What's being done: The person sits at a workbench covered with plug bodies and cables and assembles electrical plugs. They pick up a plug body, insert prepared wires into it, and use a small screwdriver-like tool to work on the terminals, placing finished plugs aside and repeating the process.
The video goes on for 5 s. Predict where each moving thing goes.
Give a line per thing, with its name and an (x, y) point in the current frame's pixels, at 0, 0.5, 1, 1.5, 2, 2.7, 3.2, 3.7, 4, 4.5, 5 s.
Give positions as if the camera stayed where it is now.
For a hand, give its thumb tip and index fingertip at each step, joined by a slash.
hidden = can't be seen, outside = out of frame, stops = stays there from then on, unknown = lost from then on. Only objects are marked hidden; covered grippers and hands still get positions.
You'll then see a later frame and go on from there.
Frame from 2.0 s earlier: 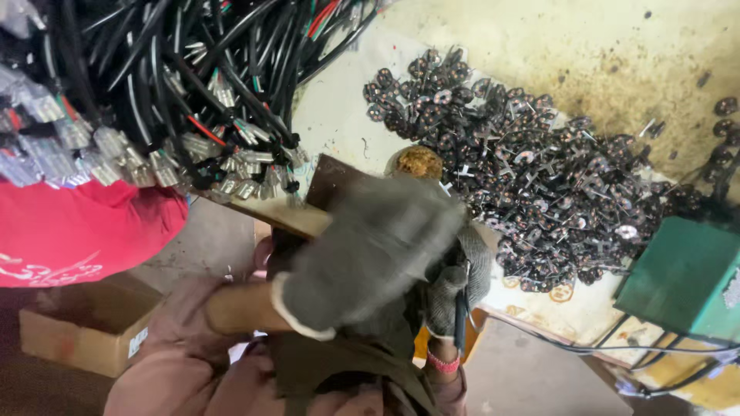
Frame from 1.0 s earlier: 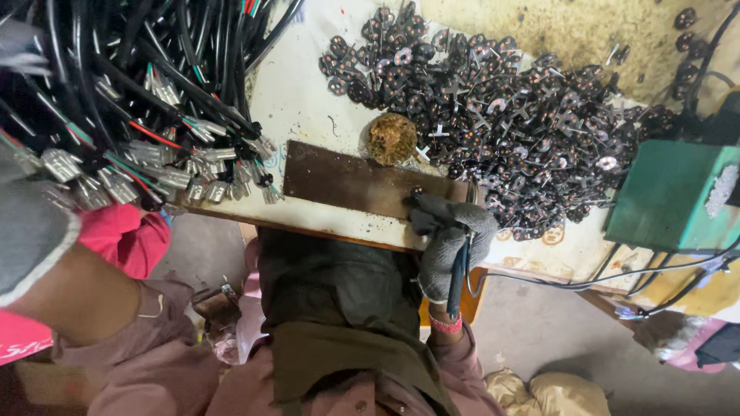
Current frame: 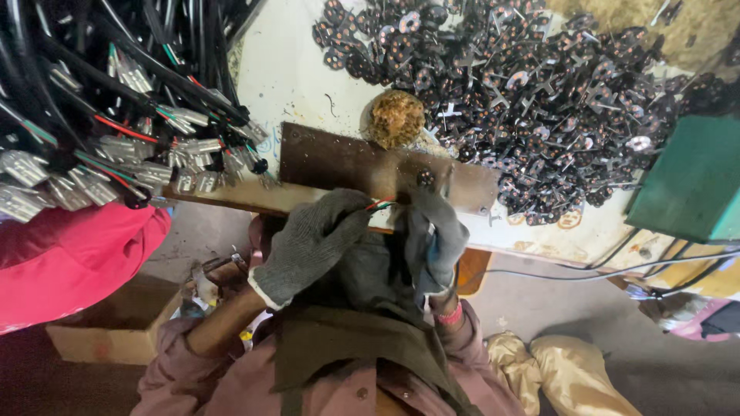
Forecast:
blue-handled soldering iron: (432, 248) (436, 248) (425, 251) (445, 247) (447, 243) (460, 247) (455, 231) (445, 264) (440, 258) (437, 255) hidden
black cable with red and green wires: (353, 215) (353, 214) (354, 214) (360, 237) (361, 227) (359, 216) (323, 196) (314, 209) (314, 210) (313, 210) (301, 203)
small round black contact plate: (424, 178) (424, 178) (424, 178) (424, 178) (424, 178) (424, 178) (419, 184) (399, 176) stops
left hand: (362, 219)/(364, 203) (367, 214)/(368, 203) (369, 221)/(372, 204) (379, 237)/(382, 230) (381, 232)/(383, 220) (387, 205)/(384, 198) (368, 173)/(359, 164) (384, 198)/(380, 192) (384, 201)/(382, 190) (384, 201)/(384, 186) (392, 205)/(393, 187)
right hand: (422, 217)/(429, 200) (389, 228)/(426, 211) (389, 232)/(409, 206) (401, 226)/(438, 201) (400, 221)/(430, 198) (425, 205)/(455, 212) (421, 200)/(448, 195) (433, 240)/(437, 225) (421, 253)/(432, 232) (412, 240)/(424, 228) unknown

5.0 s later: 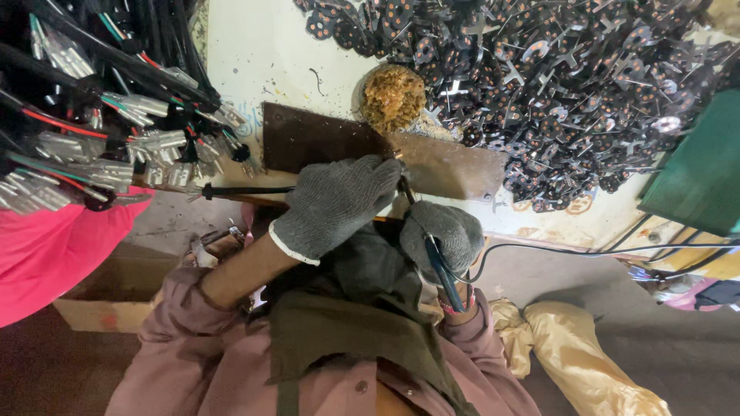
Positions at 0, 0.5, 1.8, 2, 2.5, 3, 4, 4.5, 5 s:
blue-handled soldering iron: hidden hidden (436, 239) (435, 238) (432, 243) (444, 239) (450, 240) (444, 233) (409, 243)
black cable with red and green wires: (291, 190) (291, 188) (293, 185) (294, 185) (293, 186) (296, 180) (288, 189) (283, 199) (297, 208)
small round black contact plate: (399, 161) (399, 161) (399, 161) (399, 161) (399, 161) (399, 161) (390, 180) (385, 175) (390, 169)
left hand: (390, 190)/(391, 171) (391, 193)/(390, 175) (392, 189)/(390, 176) (391, 190)/(390, 174) (391, 193)/(391, 179) (395, 186)/(393, 171) (382, 196)/(375, 186) (383, 185)/(370, 177) (385, 177)/(373, 174)

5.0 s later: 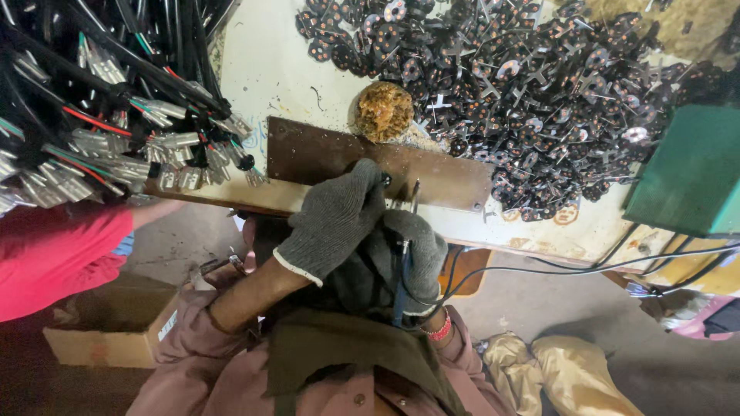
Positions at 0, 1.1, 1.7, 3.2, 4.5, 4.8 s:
blue-handled soldering iron: (406, 254) (438, 253) (447, 238) (443, 235) (420, 229) (437, 254)
black cable with red and green wires: (298, 216) (347, 223) (354, 216) (318, 183) (355, 209) (358, 203)
small round black contact plate: (385, 179) (385, 203) (367, 173) (334, 140) (386, 182) (386, 185)
left hand: (381, 188)/(370, 185) (369, 227)/(374, 218) (375, 222)/(372, 212) (345, 189)/(341, 179) (376, 197)/(370, 182) (375, 191)/(366, 184)
right hand: (410, 230)/(397, 218) (408, 245)/(435, 209) (399, 225)/(440, 190) (404, 202)/(425, 194) (384, 207)/(404, 185) (407, 227)/(422, 211)

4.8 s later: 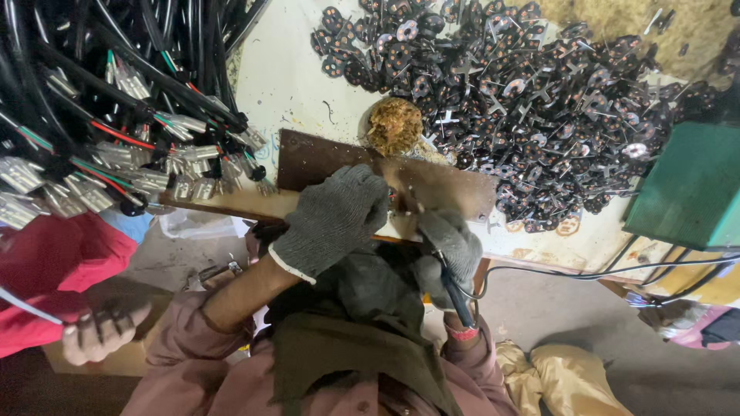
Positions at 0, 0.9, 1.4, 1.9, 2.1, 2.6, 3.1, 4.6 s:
blue-handled soldering iron: (442, 263) (428, 260) (427, 256) (426, 260) (427, 260) (445, 252) (486, 296) (470, 238)
black cable with red and green wires: (364, 214) (362, 216) (365, 212) (365, 216) (364, 215) (365, 211) (363, 206) (358, 233)
small round black contact plate: (393, 196) (391, 194) (393, 196) (393, 200) (392, 199) (393, 194) (393, 191) (395, 224)
left hand: (381, 202)/(373, 195) (385, 208)/(383, 195) (383, 207)/(380, 198) (383, 212)/(380, 200) (385, 209)/(381, 199) (383, 209)/(380, 197) (386, 200)/(380, 196) (358, 249)/(367, 215)
right hand: (412, 237)/(427, 222) (405, 249)/(417, 235) (403, 251)/(413, 236) (403, 244)/(415, 232) (404, 245)/(417, 231) (421, 236)/(435, 224) (466, 251)/(454, 247) (452, 214)/(474, 208)

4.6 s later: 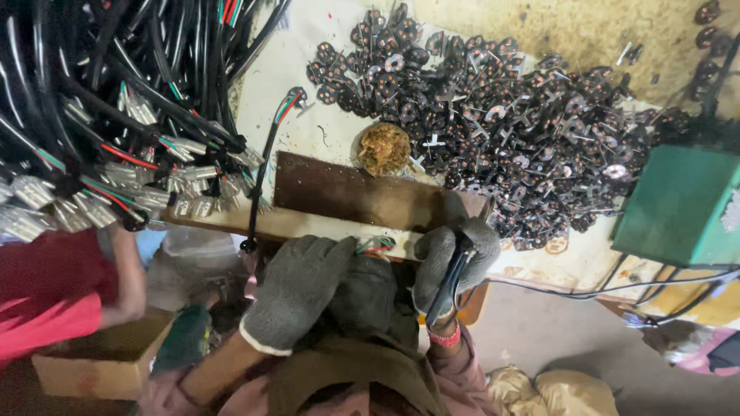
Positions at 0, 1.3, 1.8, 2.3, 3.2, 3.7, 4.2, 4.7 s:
blue-handled soldering iron: (460, 257) (450, 279) (459, 288) (455, 260) (454, 274) (399, 280) (405, 310) (427, 285)
black cable with red and green wires: (350, 251) (366, 269) (388, 297) hidden hidden hidden hidden hidden
small round black contact plate: (386, 243) (401, 267) (406, 266) hidden hidden hidden hidden hidden
black cable with red and green wires: hidden hidden hidden hidden (131, 232) (260, 145) (268, 173) (367, 259)
left hand: (351, 267)/(359, 234) (340, 288)/(371, 257) (355, 314)/(384, 276) (505, 191)/(540, 144) (26, 201)/(21, 175) (252, 183)/(296, 177) (282, 220)/(302, 226) (356, 267)/(357, 256)
right hand: (442, 233)/(463, 227) (410, 274)/(444, 252) (422, 283)/(457, 261) (428, 244)/(458, 230) (440, 261)/(443, 223) (370, 280)/(381, 250) (381, 278)/(388, 258) (398, 271)/(408, 244)

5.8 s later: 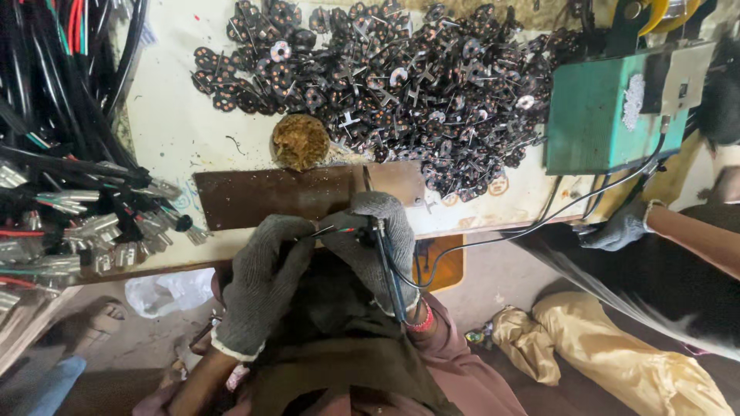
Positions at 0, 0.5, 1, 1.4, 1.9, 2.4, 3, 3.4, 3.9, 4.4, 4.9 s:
blue-handled soldering iron: (383, 243) (393, 245) (367, 251) (397, 249) (399, 223) (382, 236) (375, 229) (347, 251) (392, 243) (370, 221) (398, 263)
black cable with red and green wires: (303, 238) (303, 241) (291, 236) (304, 259) (259, 230) (252, 188) (262, 207) (273, 217) (305, 244) (276, 221) (250, 241)
small round black contact plate: hidden hidden hidden hidden hidden (341, 202) (345, 192) (342, 195) (343, 168) (329, 180) (318, 196)
left hand: (307, 243)/(306, 230) (306, 241)/(303, 229) (301, 237)/(303, 227) (321, 259)/(321, 250) (273, 225)/(268, 225) (266, 175)/(259, 177) (276, 197)/(268, 197) (286, 212)/(283, 208) (320, 244)/(317, 238) (291, 216)/(284, 212) (314, 213)/(304, 212)
right hand: (326, 237)/(345, 217) (331, 236)/(332, 220) (324, 248)/(346, 211) (344, 246)/(370, 211) (361, 178)/(376, 170) (357, 208)/(362, 200) (349, 207)/(355, 190) (347, 224)/(332, 203) (342, 240)/(361, 215) (335, 193)/(350, 177) (374, 246)/(371, 230)

